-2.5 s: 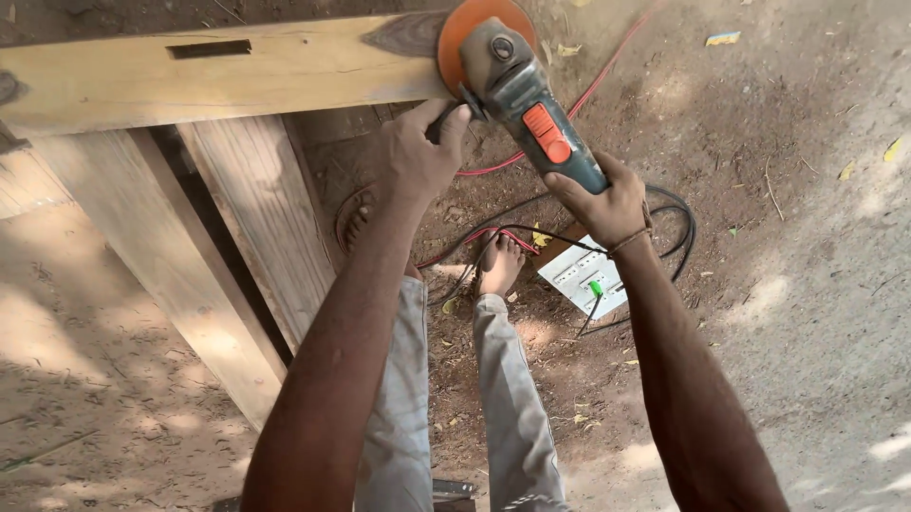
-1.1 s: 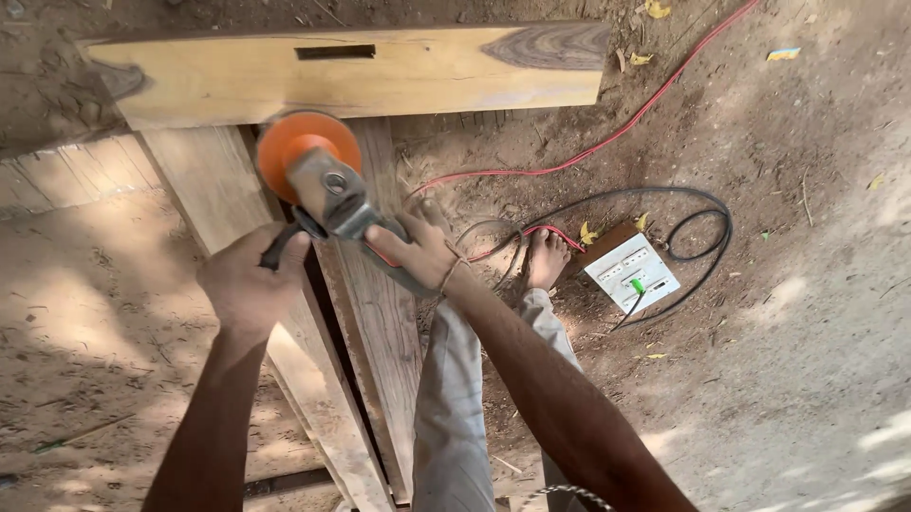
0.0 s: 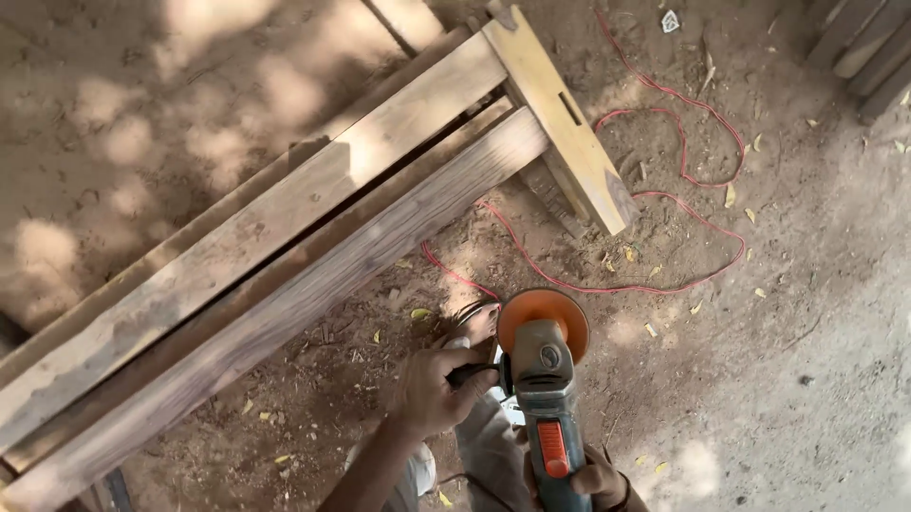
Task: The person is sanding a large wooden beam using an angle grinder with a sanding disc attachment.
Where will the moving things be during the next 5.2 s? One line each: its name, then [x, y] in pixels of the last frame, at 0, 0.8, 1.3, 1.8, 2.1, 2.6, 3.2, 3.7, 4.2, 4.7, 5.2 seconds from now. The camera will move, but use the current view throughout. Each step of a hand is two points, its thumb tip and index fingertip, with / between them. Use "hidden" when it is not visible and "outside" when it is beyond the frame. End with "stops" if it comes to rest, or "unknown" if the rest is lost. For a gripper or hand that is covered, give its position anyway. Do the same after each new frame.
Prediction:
angle grinder with orange sanding disc: [545, 390] [101, 454] outside [33, 409] outside outside outside outside outside outside outside
left hand: [489, 372]/[479, 363] outside outside outside outside outside outside/[2, 387] outside outside outside outside
right hand: [574, 476]/[519, 430] [221, 467]/[234, 418] unknown

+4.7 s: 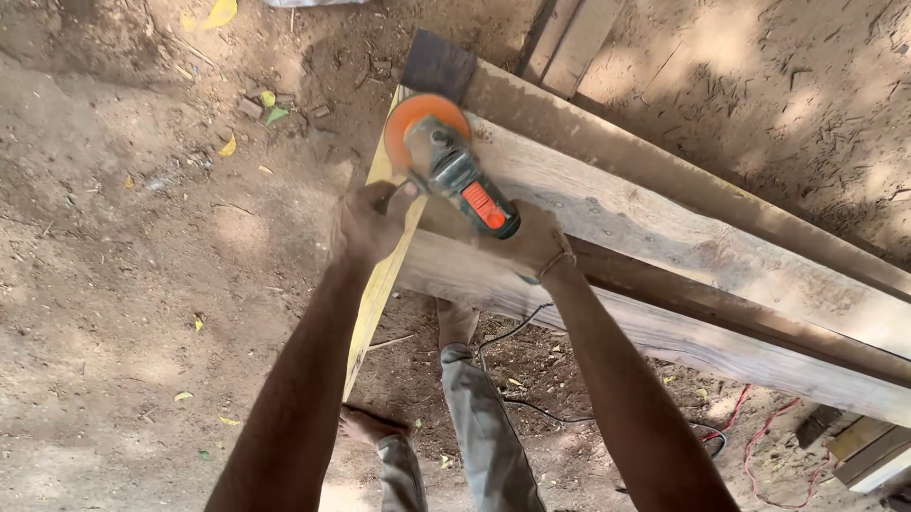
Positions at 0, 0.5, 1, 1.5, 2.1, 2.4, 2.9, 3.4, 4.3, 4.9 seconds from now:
angle grinder with orange sanding disc: [451, 169] [446, 178] [409, 274] [398, 285] [411, 299] [416, 193] [374, 289] [345, 371] [389, 346] [349, 461]
left hand: [412, 188]/[399, 212] [407, 201]/[390, 229] [374, 290]/[366, 299] [364, 309]/[362, 321] [378, 319]/[373, 341] [371, 216]/[367, 238] [347, 312]/[338, 338] [321, 398]/[321, 409] [355, 372]/[355, 386] [319, 496]/[322, 489]
right hand: [476, 248]/[496, 230] [472, 258]/[491, 242] [437, 335]/[455, 317] [434, 343]/[449, 325] [444, 354]/[463, 332] [444, 267]/[458, 251] [406, 348]/[419, 329] [387, 420]/[403, 400] [422, 407]/[433, 384] [389, 503]/[399, 471]

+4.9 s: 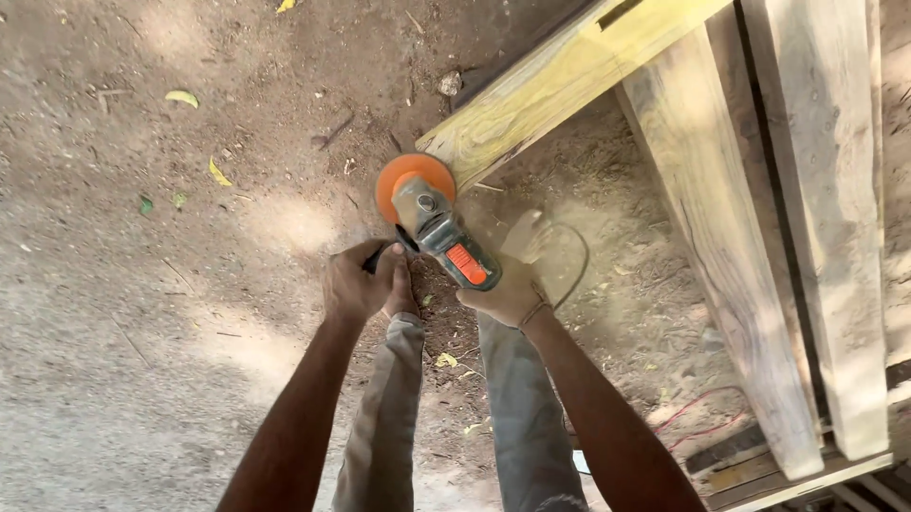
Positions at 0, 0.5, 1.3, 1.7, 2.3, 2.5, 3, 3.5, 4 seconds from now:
angle grinder with orange sanding disc: [437, 232] [491, 240] [514, 181] [616, 137] [429, 240] [477, 197] [572, 119] [605, 97] [563, 139]
left hand: [399, 247]/[391, 246] [452, 258]/[447, 251] [477, 205]/[471, 199] [565, 161]/[552, 171] [396, 252]/[390, 252] [438, 207]/[427, 218] [528, 117]/[504, 137] [555, 92]/[533, 113] [520, 137]/[501, 149]
right hand: [460, 295]/[474, 273] [512, 292]/[530, 265] [549, 244]/[564, 209] [616, 218]/[631, 195] [457, 299]/[468, 269] [492, 267]/[506, 250] [555, 201]/[565, 189] [585, 186]/[590, 173] [555, 216]/[561, 203]

